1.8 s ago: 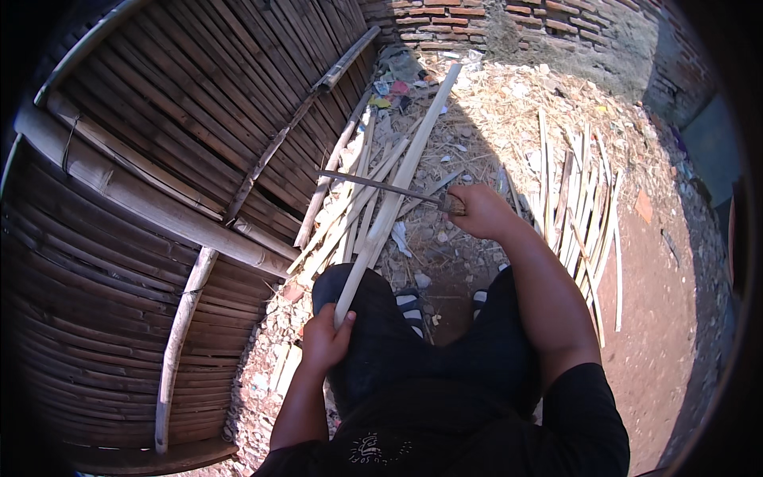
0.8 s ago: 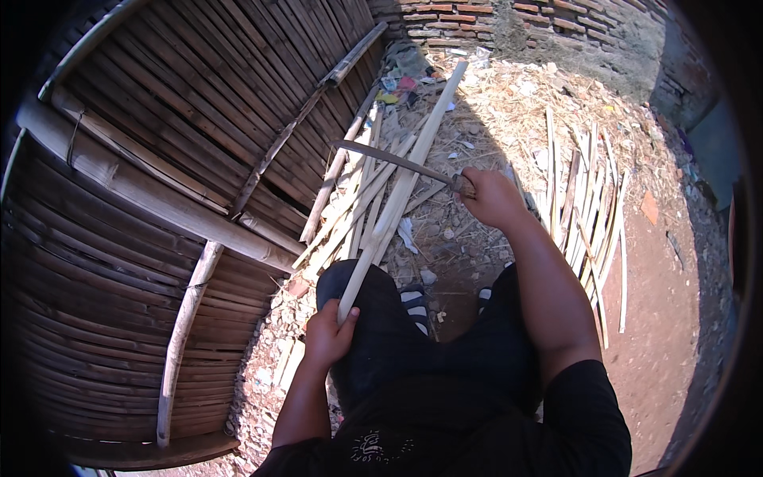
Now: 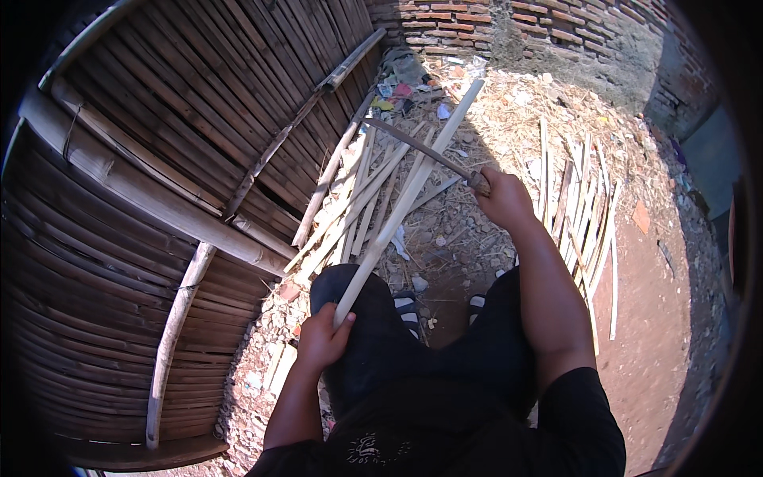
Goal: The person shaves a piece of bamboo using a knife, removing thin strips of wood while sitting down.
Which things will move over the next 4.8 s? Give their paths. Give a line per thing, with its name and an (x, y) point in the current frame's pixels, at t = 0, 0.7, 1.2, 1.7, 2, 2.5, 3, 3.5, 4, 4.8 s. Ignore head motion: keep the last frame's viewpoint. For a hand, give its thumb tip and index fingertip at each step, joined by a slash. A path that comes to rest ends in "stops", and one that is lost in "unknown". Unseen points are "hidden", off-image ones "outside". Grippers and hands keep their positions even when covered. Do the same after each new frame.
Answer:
long knife with wooden handle: (428, 151) (428, 150) (375, 214) (361, 246) (405, 166) (359, 259) (386, 207) (439, 157) (391, 189) (431, 140)
right hand: (475, 197)/(479, 184) (471, 197)/(474, 183) (447, 222)/(444, 207) (434, 242)/(427, 228) (459, 204)/(462, 192) (434, 246)/(426, 231) (450, 227)/(451, 215) (466, 197)/(473, 184) (450, 217)/(456, 203) (458, 203)/(465, 195)

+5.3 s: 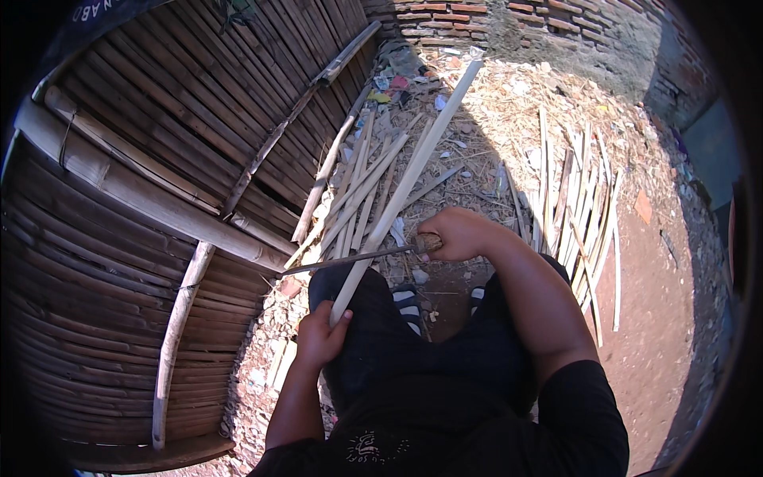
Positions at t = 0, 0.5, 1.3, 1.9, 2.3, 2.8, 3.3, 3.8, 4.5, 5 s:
long knife with wooden handle: (362, 256) (416, 146) (384, 200) (420, 143) (373, 211) (363, 226) (452, 132) (370, 222) (361, 254) (390, 177)
right hand: (429, 255)/(433, 234) (454, 206)/(460, 192) (447, 219)/(446, 202) (461, 190)/(469, 176) (442, 219)/(442, 203) (435, 229)/(435, 214) (476, 178)/(486, 170) (444, 219)/(443, 205) (434, 235)/(432, 221) (449, 208)/(454, 194)

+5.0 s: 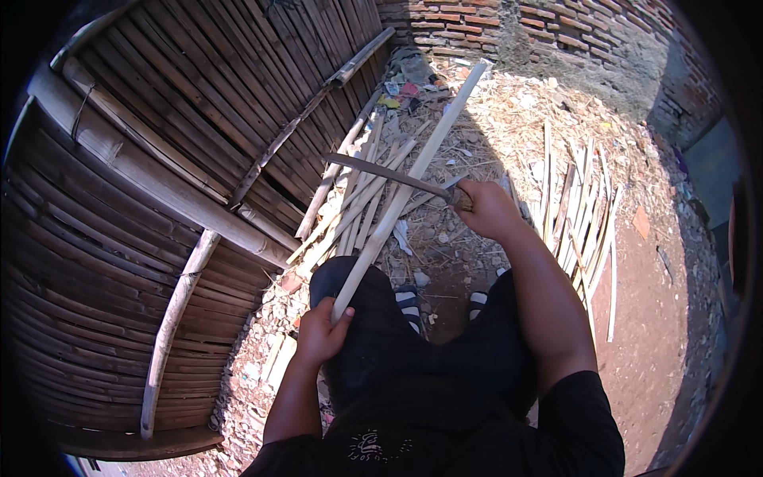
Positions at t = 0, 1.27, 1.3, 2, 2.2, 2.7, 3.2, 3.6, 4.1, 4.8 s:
long knife with wooden handle: (401, 178) (434, 123) (436, 121) (441, 129) (378, 217) (450, 125) (395, 180) (389, 195) (454, 134) (448, 136)
right hand: (456, 210)/(461, 197) (478, 180)/(485, 172) (479, 179)/(487, 171) (486, 180)/(492, 171) (453, 218)/(451, 205) (484, 181)/(490, 171) (466, 199)/(469, 189) (460, 211)/(462, 198) (477, 184)/(484, 174) (473, 186)/(482, 177)

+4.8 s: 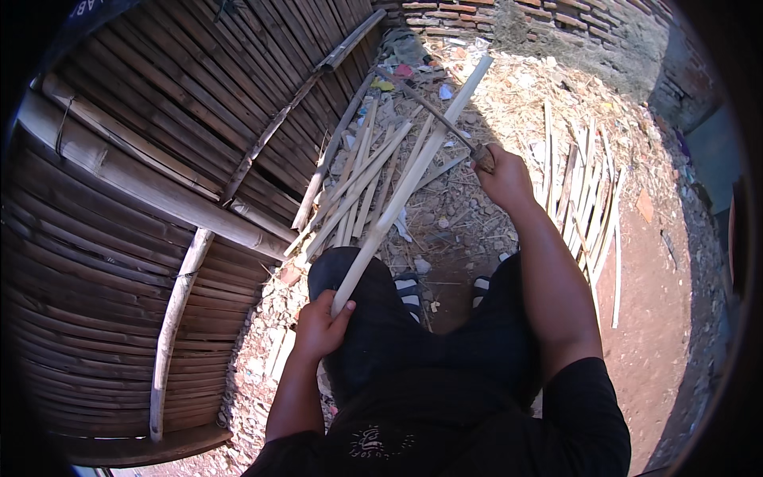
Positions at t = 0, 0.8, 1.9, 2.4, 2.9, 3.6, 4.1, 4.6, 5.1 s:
long knife with wooden handle: (444, 119) (451, 110) (358, 244) (390, 174) (445, 123) (445, 125) (367, 208) (369, 209) (450, 117)
right hand: (473, 171)/(481, 161) (483, 166)/(489, 154) (438, 224)/(433, 211) (453, 202)/(455, 186) (473, 173)/(479, 159) (474, 173)/(481, 162) (446, 205)/(444, 192) (449, 211)/(446, 195) (480, 167)/(489, 158)

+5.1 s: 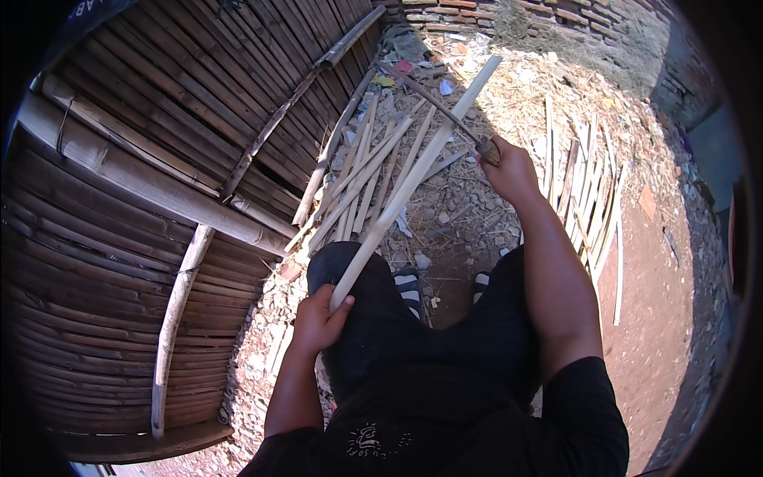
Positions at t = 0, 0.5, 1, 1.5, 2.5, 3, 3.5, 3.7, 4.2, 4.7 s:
long knife with wooden handle: (446, 112) (368, 203) (364, 209) (455, 110) (361, 220) (422, 134) (379, 182) (434, 121) (362, 223) (384, 185)
right hand: (477, 162)/(486, 152) (445, 202)/(444, 187) (440, 212)/(438, 197) (480, 161)/(487, 150) (436, 219)/(433, 203) (461, 179)/(470, 167) (446, 201)/(446, 184) (467, 170)/(475, 158) (437, 216)/(435, 200) (437, 209)/(442, 193)

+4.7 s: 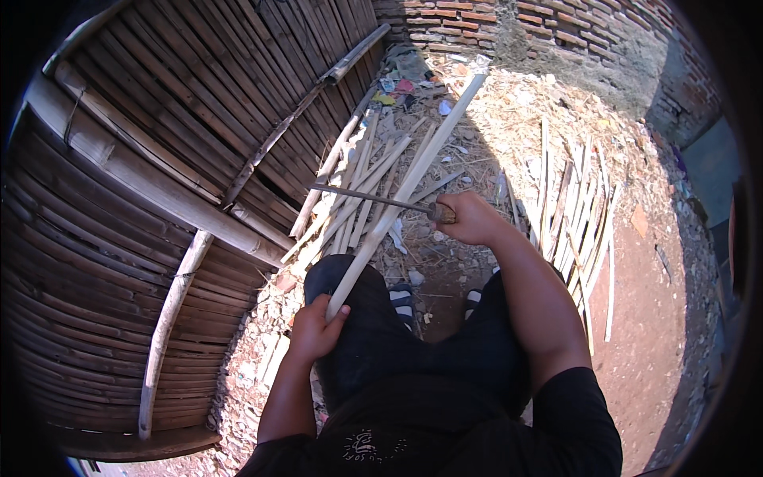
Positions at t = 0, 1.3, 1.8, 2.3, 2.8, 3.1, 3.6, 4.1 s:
long knife with wooden handle: (384, 200) (460, 141) (361, 249) (397, 175) (446, 135) (384, 197) (446, 153) (363, 244)
right hand: (434, 226)/(439, 210) (472, 186)/(481, 175) (429, 244)/(429, 229) (452, 210)/(454, 195) (470, 186)/(480, 178) (445, 220)/(447, 206) (471, 192)/(480, 182) (437, 240)/(433, 225)

